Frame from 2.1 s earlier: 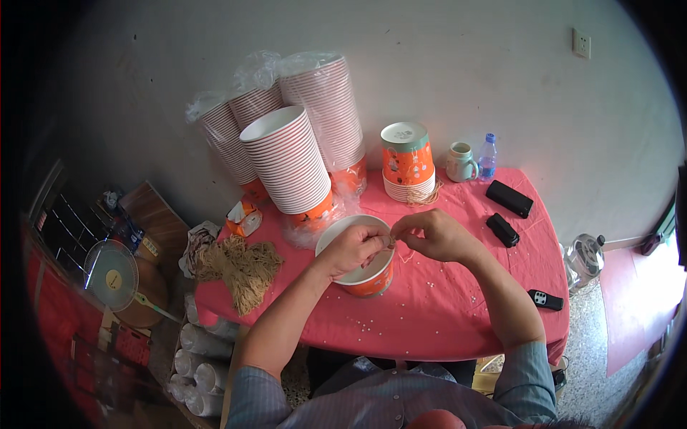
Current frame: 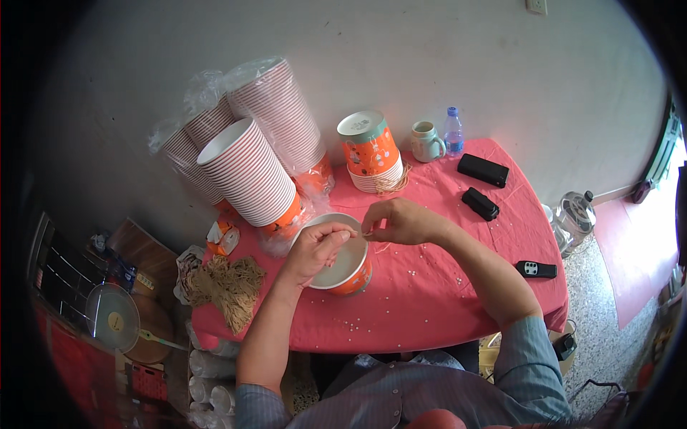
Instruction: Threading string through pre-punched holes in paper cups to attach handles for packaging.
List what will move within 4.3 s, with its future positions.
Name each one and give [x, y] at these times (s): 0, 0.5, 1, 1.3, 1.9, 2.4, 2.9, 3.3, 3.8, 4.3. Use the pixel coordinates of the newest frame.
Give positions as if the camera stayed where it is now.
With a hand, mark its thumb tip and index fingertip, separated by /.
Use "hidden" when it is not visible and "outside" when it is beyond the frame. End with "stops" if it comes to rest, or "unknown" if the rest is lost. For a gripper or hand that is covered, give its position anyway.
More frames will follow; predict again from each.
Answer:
orange paper cup: [337, 257] [334, 259] [331, 257] [327, 258] [328, 257] [318, 258] stops
piece of tan string: [365, 237] [372, 221] [378, 212] [386, 200] [385, 200] [388, 192] [398, 195] [415, 212] [402, 226] [349, 252]
left hand: [347, 233]/[354, 235] [370, 229]/[368, 219] [367, 241]/[364, 239] [367, 242]/[361, 243] [366, 240]/[368, 240] [352, 237]/[358, 237] [432, 240]/[417, 210] [413, 241]/[410, 233] [405, 247]/[402, 248] [346, 260]/[344, 253]
right hand: [370, 238]/[367, 232] [381, 222]/[378, 217] [396, 191]/[397, 191] [414, 158]/[413, 161] [414, 151]/[411, 158] [434, 144]/[422, 144] [422, 161]/[405, 159] [411, 165]/[395, 162] [405, 165]/[394, 165] [355, 273]/[337, 237]

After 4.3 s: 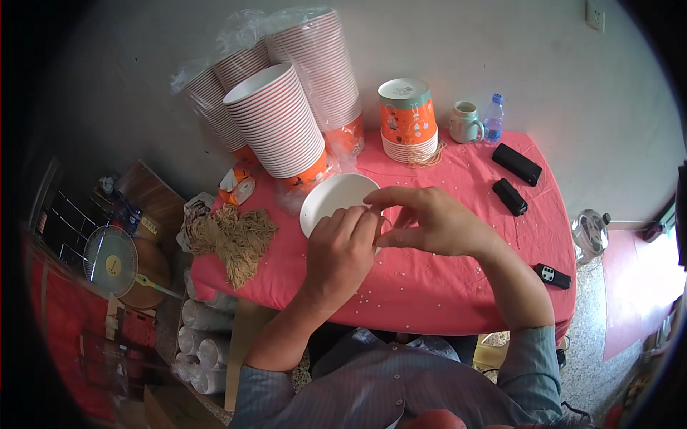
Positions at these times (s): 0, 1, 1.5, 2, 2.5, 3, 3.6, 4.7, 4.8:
orange paper cup: [342, 212] [346, 218] [387, 232] [404, 217] [414, 213] [420, 218] [411, 212] [386, 219] [373, 220]
piece of tan string: [380, 219] [369, 216] [371, 228] [372, 217] [371, 210] [373, 216] [367, 222] [367, 212] [358, 207]
left hand: [373, 227]/[374, 219] [308, 219]/[312, 215] [347, 240]/[339, 223] [355, 230]/[349, 231] [365, 225]/[357, 228] [372, 230]/[362, 233] [362, 222]/[363, 212] [321, 209]/[328, 209] [305, 210]/[311, 207]
right hand: [383, 242]/[370, 200] [385, 220]/[382, 214] [379, 232]/[380, 227] [378, 222]/[386, 218] [382, 216]/[389, 212] [380, 220]/[384, 214] [375, 226]/[377, 223] [390, 207]/[385, 203] [391, 203]/[388, 199]

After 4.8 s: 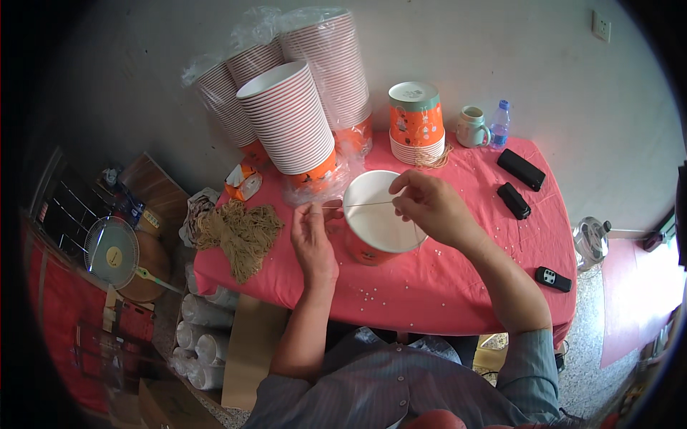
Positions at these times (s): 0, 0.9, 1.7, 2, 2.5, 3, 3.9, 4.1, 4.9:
orange paper cup: [384, 217] [416, 232] stops
piece of tan string: [368, 204] [381, 220] [385, 213] [387, 215] [384, 218] [394, 221] [397, 207] [393, 228] [381, 234]
left hand: [315, 205]/[321, 203] [370, 228]/[374, 228] [390, 233]/[395, 237] [380, 219]/[383, 222] [376, 221]/[381, 220] [378, 221]/[381, 224] [373, 231]/[376, 231] [375, 227]/[378, 228] [381, 240]/[384, 234]
right hand: [401, 201]/[398, 198] [390, 207]/[382, 197] [392, 198]/[387, 191] [411, 195]/[410, 183] [395, 231]/[391, 224] [421, 224]/[421, 223] [425, 194]/[424, 194] [422, 227]/[421, 223] [389, 237]/[390, 235]

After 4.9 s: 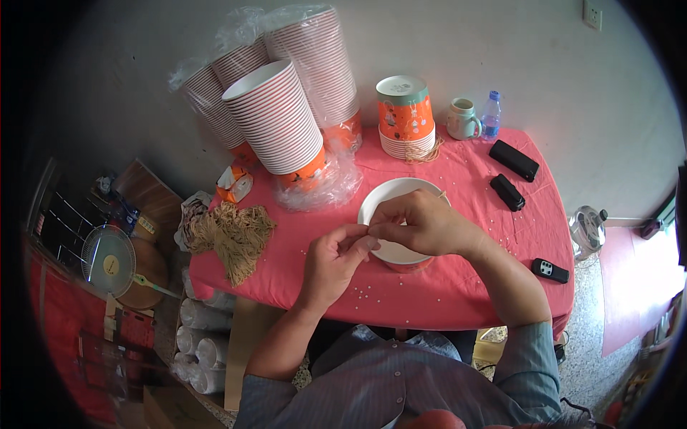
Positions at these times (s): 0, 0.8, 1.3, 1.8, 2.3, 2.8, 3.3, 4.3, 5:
piece of tan string: [370, 232] [370, 230] [368, 229] [371, 234] [374, 234] [373, 234] [367, 230] [380, 231] [391, 210]
left hand: [371, 238]/[375, 231] [362, 229]/[370, 236] [357, 231]/[364, 240] [363, 236]/[368, 244] [363, 238]/[374, 240] [367, 232]/[373, 238] [361, 222]/[368, 230] [345, 220]/[346, 212] [388, 218]/[386, 209]
right hand: [379, 235]/[380, 232] [386, 233]/[377, 228] [384, 224]/[377, 218] [380, 230]/[376, 225] [384, 229]/[377, 223] [387, 235]/[383, 230] [388, 236]/[383, 233] [400, 218]/[390, 213] [401, 201]/[394, 197]

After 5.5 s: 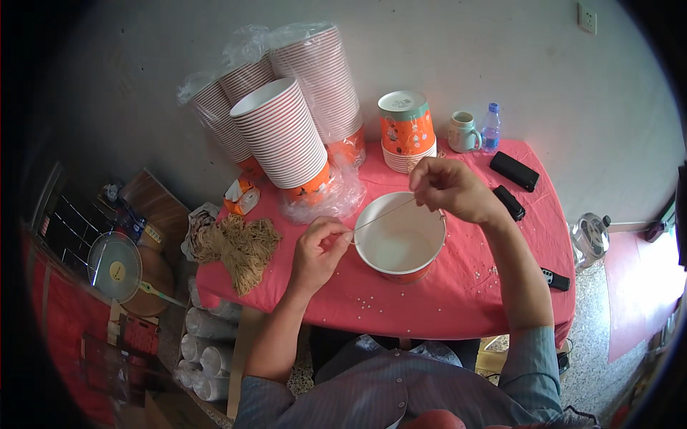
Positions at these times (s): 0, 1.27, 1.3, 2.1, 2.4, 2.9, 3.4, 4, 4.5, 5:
orange paper cup: [400, 237] [410, 235] [410, 235] [411, 236] [410, 237] [403, 231] [357, 234] [356, 234] [395, 158] [404, 94]
piece of tan string: [384, 213] [371, 237] [371, 237] [419, 205] [421, 204] [379, 253] [354, 209] [343, 205] [385, 160] [417, 127]
left hand: [349, 236]/[348, 233] [367, 247]/[369, 238] [368, 246]/[370, 237] [369, 251]/[371, 245] [370, 252]/[374, 245] [370, 253]/[368, 245] [319, 203]/[322, 205] [311, 208]/[315, 200] [317, 258]/[315, 250] [315, 281]/[314, 272]
right hand: [419, 197]/[414, 191] [380, 237]/[379, 234] [379, 237]/[378, 233] [375, 242]/[376, 237] [376, 243]/[377, 239] [396, 261]/[390, 253] [409, 252]/[405, 228] [404, 251]/[403, 224] [446, 137]/[441, 148] [430, 66]/[435, 78]

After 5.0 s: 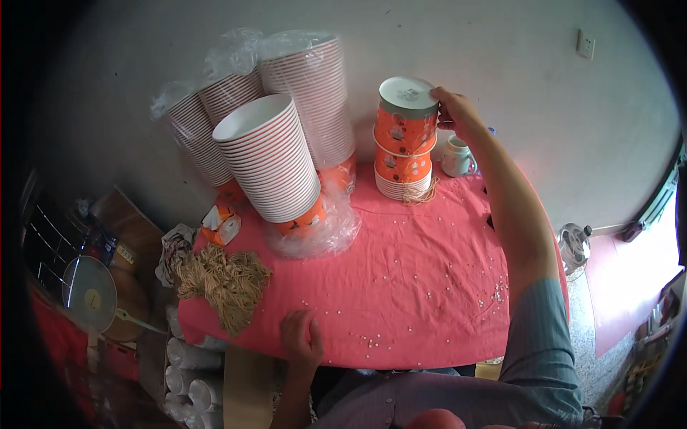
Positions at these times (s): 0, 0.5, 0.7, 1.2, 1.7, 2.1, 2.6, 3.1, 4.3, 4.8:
orange paper cup: [406, 118] [402, 141] [401, 144] [399, 147] [399, 150] stops
piece of tan string: [416, 153] [415, 174] [415, 176] hidden hidden hidden hidden hidden hidden hidden
orange paper cup: [252, 118] [252, 118] [252, 118] [252, 118] [252, 118] [252, 118] [246, 118] [237, 117] [358, 265] [358, 265]
piece of tan string: hidden hidden hidden hidden hidden hidden hidden hidden [274, 261] [361, 288]
right hand: [433, 89]/[437, 101] [423, 113]/[428, 124] [422, 116]/[426, 127] [377, 117]/[391, 95] [379, 134]/[378, 126] [275, 116]/[271, 110] [262, 124]/[271, 122] [252, 119]/[256, 112] [405, 287]/[394, 278] [386, 289]/[370, 281]

